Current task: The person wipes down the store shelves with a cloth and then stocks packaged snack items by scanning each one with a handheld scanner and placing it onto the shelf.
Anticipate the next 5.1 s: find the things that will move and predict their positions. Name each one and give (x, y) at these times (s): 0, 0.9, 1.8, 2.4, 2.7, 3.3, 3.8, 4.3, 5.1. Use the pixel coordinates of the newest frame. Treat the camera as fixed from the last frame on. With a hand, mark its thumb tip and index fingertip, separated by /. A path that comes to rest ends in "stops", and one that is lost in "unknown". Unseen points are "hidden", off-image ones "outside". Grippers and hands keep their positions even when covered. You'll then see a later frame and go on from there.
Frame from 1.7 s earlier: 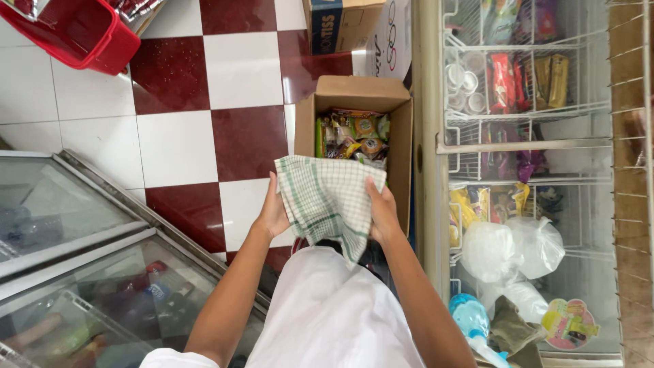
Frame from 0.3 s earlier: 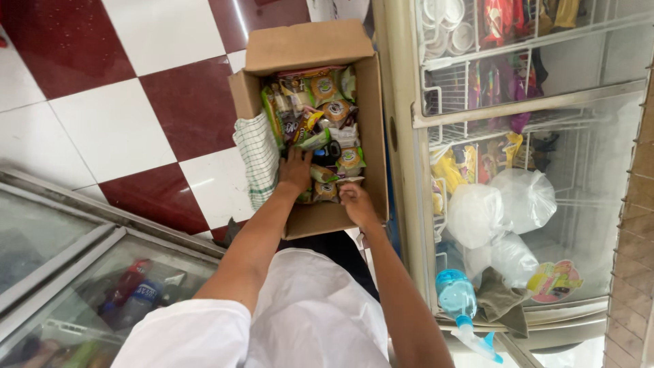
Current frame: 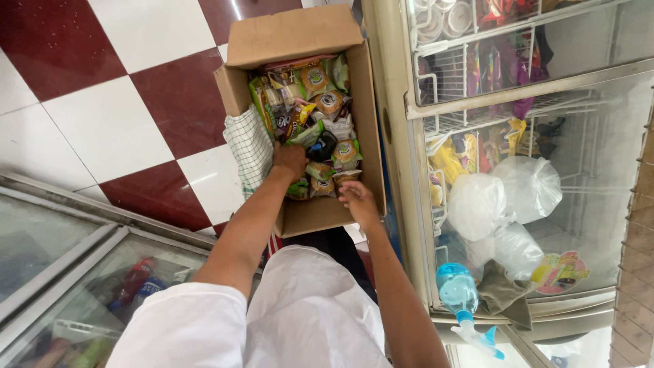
black handheld barcode scanner: (321, 146) (359, 175) (361, 173) (361, 172) (362, 172) (452, 190) (518, 252) (555, 273) (494, 265)
green-edged round pastry packet: (307, 135) (307, 135) (307, 135) (307, 135) (316, 119) (390, 186) (449, 245) (483, 269) (524, 246)
left hand: (305, 162)/(298, 153) (310, 148)/(305, 136) (304, 125)/(303, 120) (305, 128)/(304, 120) (313, 123)/(311, 122) (400, 199)/(405, 166) (492, 293)/(518, 266) (527, 311)/(541, 298) (538, 275)/(576, 264)
right hand: (344, 190)/(342, 185) (353, 175)/(352, 174) (354, 174)/(351, 171) (355, 171)/(354, 170) (355, 171)/(355, 169) (427, 194)/(445, 188) (506, 266)/(525, 262) (556, 294)/(576, 288) (512, 302)/(504, 296)

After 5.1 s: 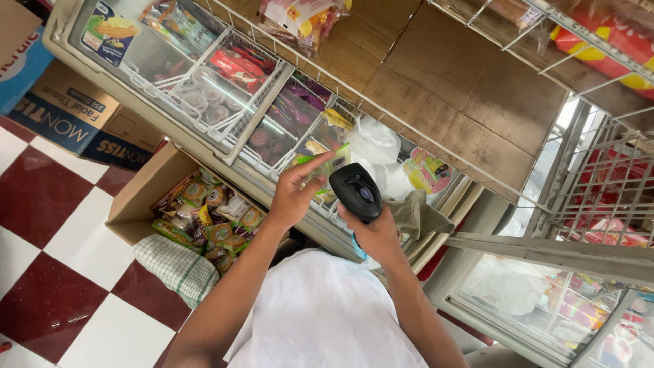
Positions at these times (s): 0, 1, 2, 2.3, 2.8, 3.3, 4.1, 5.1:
black handheld barcode scanner: (357, 194) (505, 218) (529, 223) (537, 209) (528, 219) (508, 216) (279, 201) (276, 214)
green-edged round pastry packet: (325, 169) (456, 213) (537, 179) (536, 169) (528, 160) (517, 161) stops
left hand: (325, 179)/(331, 153) (459, 202)/(469, 178) (531, 195)/(572, 157) (527, 183)/(538, 166) (524, 174)/(522, 170) (510, 198)/(535, 184) (249, 222)/(249, 219) (259, 216)/(258, 215)
right hand: (340, 210)/(346, 210) (474, 220)/(495, 212) (507, 215)/(524, 206) (511, 207)/(521, 203) (509, 213)/(541, 216) (489, 213)/(501, 213) (268, 210)/(269, 207) (265, 223)/(267, 218)

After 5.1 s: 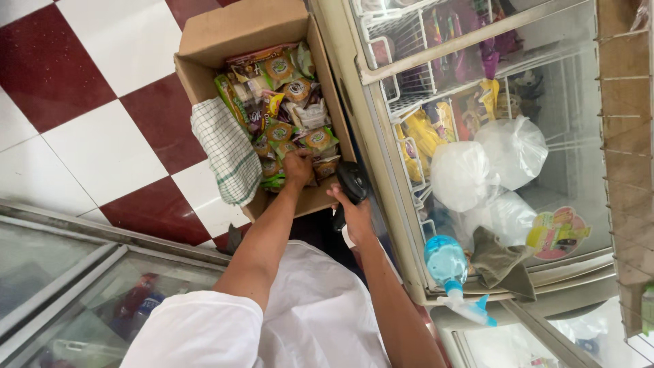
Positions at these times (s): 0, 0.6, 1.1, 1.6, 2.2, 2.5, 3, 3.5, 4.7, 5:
black handheld barcode scanner: (350, 186) (372, 185) (428, 234) (449, 314) outside outside outside outside outside outside
green-edged round pastry packet: (318, 140) (328, 175) (398, 228) (423, 284) (487, 338) (499, 356) outside outside outside outside
left hand: (309, 155)/(309, 153) (320, 190)/(323, 185) (371, 272)/(392, 267) (429, 308)/(439, 274) (487, 367)/(503, 302) (500, 360)/(511, 320) outside outside outside outside
right hand: (335, 190)/(336, 182) (351, 189)/(355, 185) (403, 229)/(426, 213) (430, 303)/(439, 294) (484, 365)/(515, 356) outside outside outside outside outside

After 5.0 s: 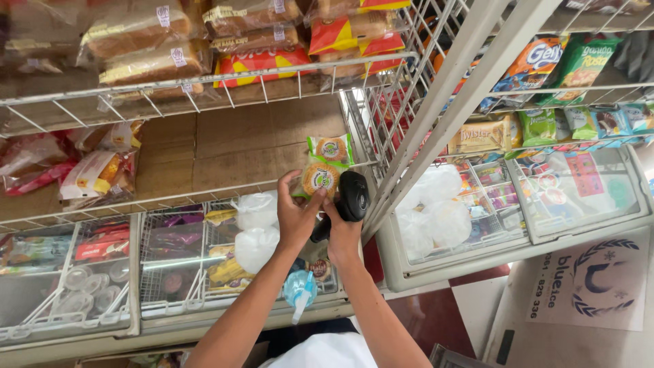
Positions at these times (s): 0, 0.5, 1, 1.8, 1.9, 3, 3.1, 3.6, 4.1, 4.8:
black handheld barcode scanner: (349, 198) (352, 185) (352, 190) (319, 209) (282, 226) (222, 341) (222, 343) (221, 341) (190, 316) (237, 295)
green-edged round pastry packet: (320, 179) (326, 150) (332, 152) stops
brown-edged round pastry packet: hidden hidden hidden hidden hidden (231, 363) (231, 363) outside (172, 345) (206, 337)
left hand: (322, 191)/(303, 173) (322, 158)/(312, 146) (327, 158)/(317, 147) (266, 214)/(271, 210) (229, 250)/(235, 247) outside/(222, 363) outside/(230, 361) outside (157, 367)/(158, 360) (203, 340)/(200, 321)
right hand: (326, 204)/(337, 190) (333, 188)/(339, 175) (334, 192)/(339, 182) (298, 216)/(300, 201) (262, 244)/(260, 222) (215, 357)/(220, 349) (215, 359)/(219, 350) (214, 357)/(218, 351) (176, 339)/(179, 317) (215, 322)/(221, 297)

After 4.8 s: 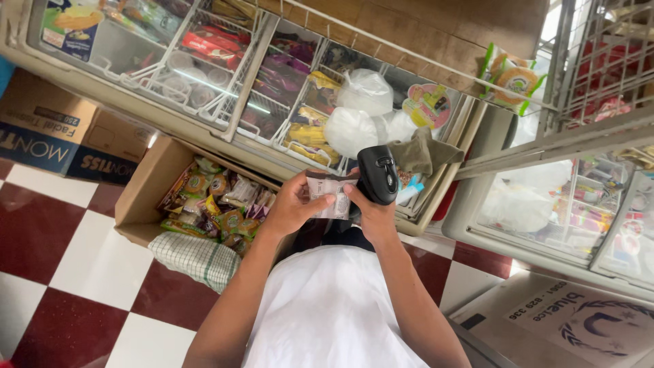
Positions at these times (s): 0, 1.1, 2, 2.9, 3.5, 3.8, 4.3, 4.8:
black handheld barcode scanner: (377, 176) (429, 175) (508, 162) (530, 132) (532, 107) (517, 117) (504, 118) (506, 136)
brown-edged round pastry packet: (330, 197) (399, 139) (471, 148) (502, 100) (506, 68) (499, 53) (483, 64) (472, 46)
left hand: (332, 199)/(330, 181) (400, 149)/(398, 129) (468, 189)/(483, 173) (503, 116)/(490, 86) (503, 77)/(486, 70) (496, 59)/(478, 51) (476, 67)/(460, 61) (445, 125)/(443, 122)
right hand: (346, 189)/(358, 169) (407, 187)/(412, 179) (486, 162)/(502, 140) (517, 117)/(521, 115) (509, 100)/(525, 90) (504, 107)/(509, 101) (489, 111)/(499, 100) (491, 124)/(490, 119)

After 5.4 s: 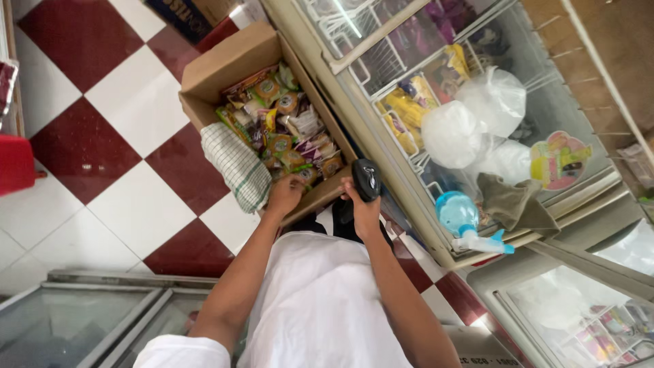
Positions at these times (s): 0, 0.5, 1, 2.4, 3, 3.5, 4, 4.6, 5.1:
black handheld barcode scanner: (366, 182) (345, 178) (343, 175) (447, 203) (486, 225) (475, 240) (522, 257) (546, 273) (554, 276)
beige-edged round pastry packet: (329, 166) (329, 166) (323, 166) (390, 186) (419, 196) (463, 182) (481, 217) (518, 229) (527, 215)
left hand: (302, 182)/(303, 180) (319, 179)/(320, 167) (318, 167)/(319, 164) (403, 199)/(406, 180) (433, 215)/(437, 191) (470, 206)/(476, 180) (489, 237)/(504, 238) (518, 269)/(558, 235) (536, 240)/(551, 214)
right hand: (349, 185)/(349, 179) (331, 179)/(332, 175) (328, 178)/(329, 176) (407, 198)/(429, 189) (458, 214)/(473, 211) (451, 239)/(456, 233) (518, 251)/(512, 239) (529, 260)/(543, 245) (548, 261)/(560, 255)

